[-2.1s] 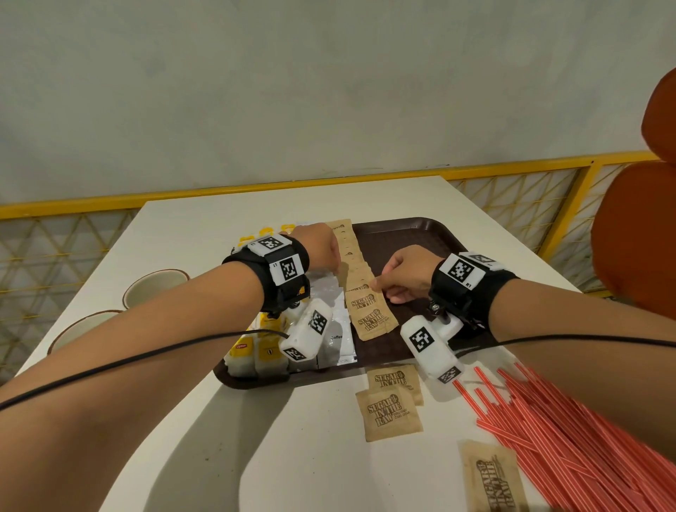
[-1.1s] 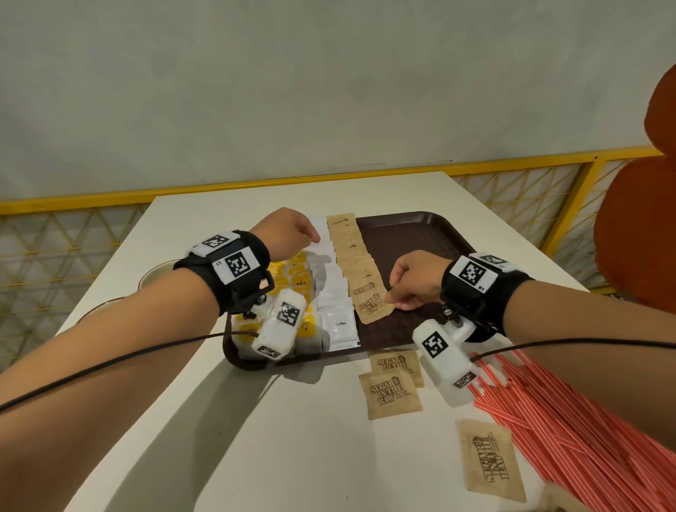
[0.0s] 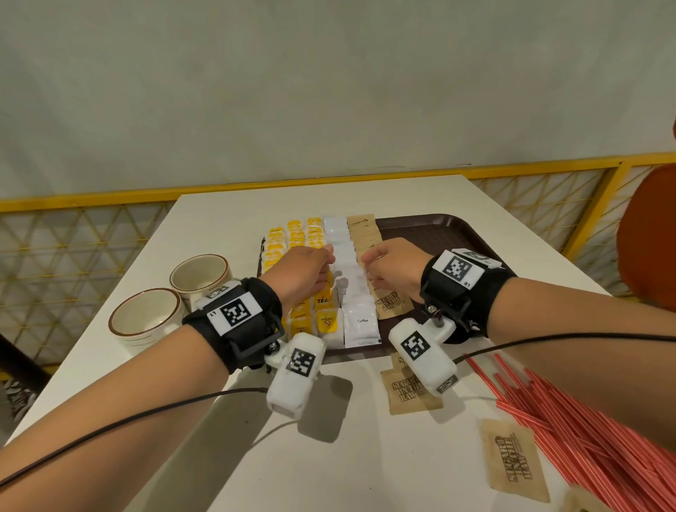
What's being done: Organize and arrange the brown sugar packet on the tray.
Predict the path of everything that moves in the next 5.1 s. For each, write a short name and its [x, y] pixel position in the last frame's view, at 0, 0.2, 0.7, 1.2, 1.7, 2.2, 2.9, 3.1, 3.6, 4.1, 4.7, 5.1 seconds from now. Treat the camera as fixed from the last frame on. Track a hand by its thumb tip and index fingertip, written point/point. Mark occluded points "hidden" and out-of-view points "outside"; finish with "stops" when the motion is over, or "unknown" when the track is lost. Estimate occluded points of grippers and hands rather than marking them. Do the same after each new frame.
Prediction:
brown sugar packet: [410, 392] [410, 392] [410, 392] [410, 392] [410, 392] [410, 392] [410, 392] [410, 392] [417, 387] [400, 386] [413, 392] [398, 398]
brown sugar packet: [401, 363] [401, 363] [401, 363] [401, 363] [401, 363] [401, 363] [401, 363] [401, 363] [401, 363] [401, 363] [433, 382] [416, 384]
brown sugar packet: [513, 458] [513, 458] [513, 458] [513, 458] [513, 458] [513, 458] [513, 458] [513, 458] [513, 458] [497, 447] [453, 399] [424, 368]
brown sugar packet: [583, 501] [583, 501] [583, 501] [583, 501] [583, 501] [583, 501] [583, 501] [583, 501] [583, 501] [526, 443] [472, 419] [457, 406]
left hand: [334, 250]/[336, 262] [337, 241]/[343, 258] [329, 227]/[335, 244] [338, 234]/[345, 244] [353, 241]/[362, 248] [341, 241]/[353, 246] [322, 244]/[336, 249] [321, 243]/[336, 246] [401, 403]/[413, 401] [410, 417]/[414, 370] [437, 396]/[424, 391] [425, 411]/[414, 394]
right hand: [372, 272]/[359, 264] [367, 268]/[355, 256] [371, 257]/[358, 246] [399, 276]/[403, 272] [409, 299]/[414, 290] [402, 296]/[405, 288] [405, 286]/[412, 285] [402, 268]/[408, 271] outside/[548, 492] [548, 498]/[486, 426] [498, 472]/[472, 422] [474, 448]/[464, 424]

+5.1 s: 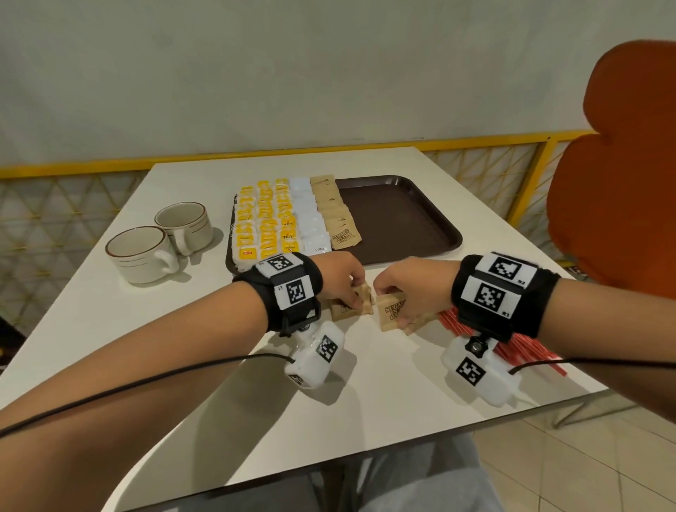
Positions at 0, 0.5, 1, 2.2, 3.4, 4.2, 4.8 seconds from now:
brown sugar packet: [349, 307] [313, 267] [296, 271] [291, 296] [292, 282] [300, 287] [291, 272]
brown sugar packet: [362, 296] [313, 245] [287, 254] [319, 292] [333, 299] [285, 288] hidden
brown sugar packet: [360, 266] [333, 239] [307, 243] [323, 262] [317, 279] [334, 271] [313, 255]
brown sugar packet: [394, 310] [365, 222] [332, 246] [352, 255] [341, 255] [348, 238] [335, 251]
left hand: [365, 304]/[357, 294] [309, 241]/[324, 240] [302, 249]/[310, 246] [287, 287]/[306, 263] [309, 255]/[315, 268] [304, 267]/[316, 259] [301, 259]/[301, 245]
right hand: [397, 321]/[389, 303] [349, 222]/[345, 210] [313, 247]/[314, 238] [331, 259]/[327, 250] [322, 269]/[321, 256] [332, 247]/[329, 238] [317, 260]/[312, 251]

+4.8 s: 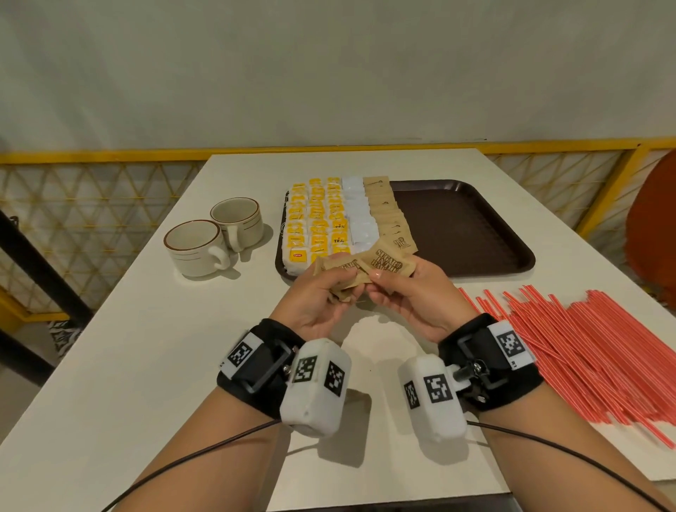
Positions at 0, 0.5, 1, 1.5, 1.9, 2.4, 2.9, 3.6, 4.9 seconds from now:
brown sugar packet: [340, 279] [340, 295] hidden hidden hidden hidden hidden hidden hidden
brown sugar packet: [368, 265] [352, 287] [347, 288] [349, 294] [347, 287] [353, 283] [356, 302] hidden [388, 189]
brown sugar packet: [389, 261] [365, 282] [359, 284] [358, 292] [353, 285] [353, 277] [368, 300] [419, 236] [407, 247]
left hand: [355, 269]/[356, 254] [332, 242]/[373, 267] [324, 240]/[375, 262] [327, 237]/[383, 271] [339, 235]/[376, 250] [383, 290]/[389, 277] [368, 267]/[401, 288] [394, 223]/[390, 225] [398, 191]/[402, 201]
right hand: [373, 272]/[367, 262] [365, 278]/[361, 261] [341, 305]/[343, 253] [340, 316]/[325, 269] [329, 316]/[328, 270] [371, 292]/[350, 252] [368, 310]/[364, 299] [420, 244]/[412, 235] [412, 250]/[411, 231]

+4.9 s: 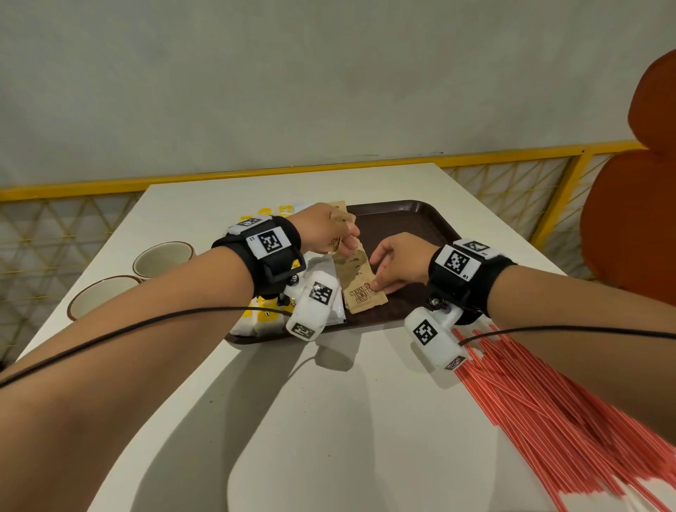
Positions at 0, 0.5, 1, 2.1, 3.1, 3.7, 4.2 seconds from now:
brown sugar packet: [340, 224] [371, 264] [372, 291] [375, 301] [366, 303] [367, 302] [371, 296]
left hand: [351, 226]/[357, 235] [377, 237]/[391, 235] [345, 264]/[350, 268] [351, 272]/[345, 271] [366, 279]/[357, 272] [352, 273]/[342, 267] [353, 278]/[347, 273]
right hand: [372, 289]/[370, 267] [376, 257]/[372, 249] [377, 288]/[378, 284] [377, 300]/[382, 288] [380, 303]/[380, 283] [379, 309]/[381, 288] [385, 304]/[387, 288]

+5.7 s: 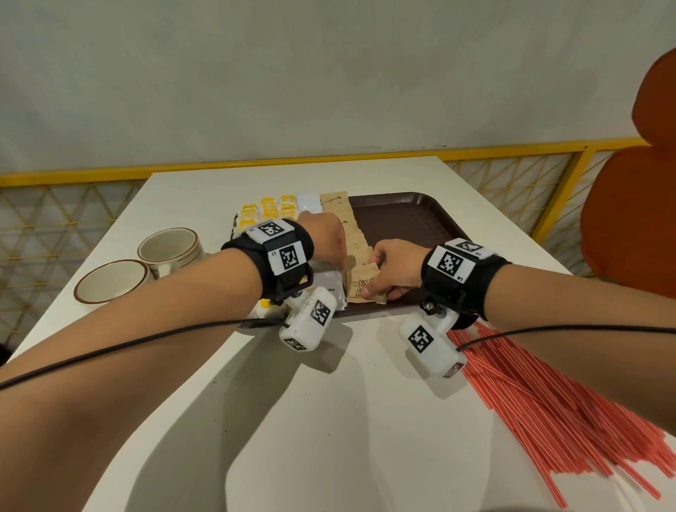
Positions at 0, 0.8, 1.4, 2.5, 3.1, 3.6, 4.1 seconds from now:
left hand: [346, 258]/[340, 257] [349, 250]/[347, 250] [322, 224]/[330, 230] [298, 225]/[303, 232] [296, 232]/[302, 231] [289, 233]/[297, 237] [316, 233]/[321, 236]
right hand: [360, 296]/[369, 267] [380, 268]/[383, 262] [366, 273]/[366, 270] [362, 254]/[361, 255] [344, 252]/[335, 245] [330, 233]/[329, 232] [368, 265]/[359, 256]

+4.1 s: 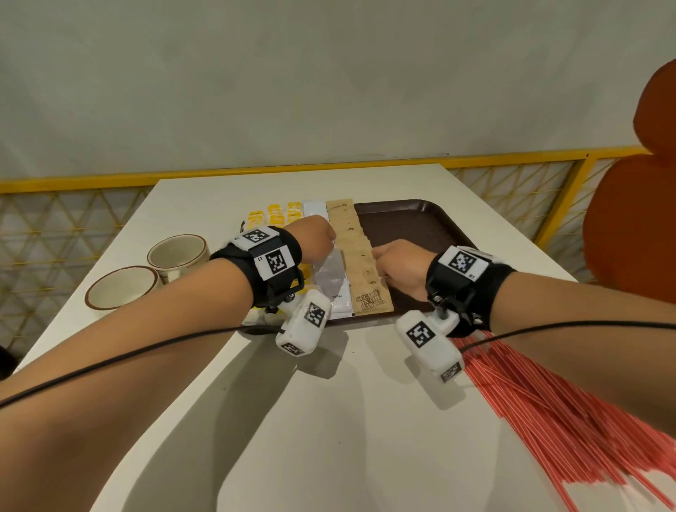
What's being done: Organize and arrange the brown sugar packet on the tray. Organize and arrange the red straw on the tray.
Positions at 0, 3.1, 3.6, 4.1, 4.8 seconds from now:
bundle of red straws: [621, 424] [597, 324] [415, 365] [336, 461] [337, 470]
right hand: [375, 272]/[365, 263] [546, 323]/[555, 309] [371, 327]/[376, 297] unknown

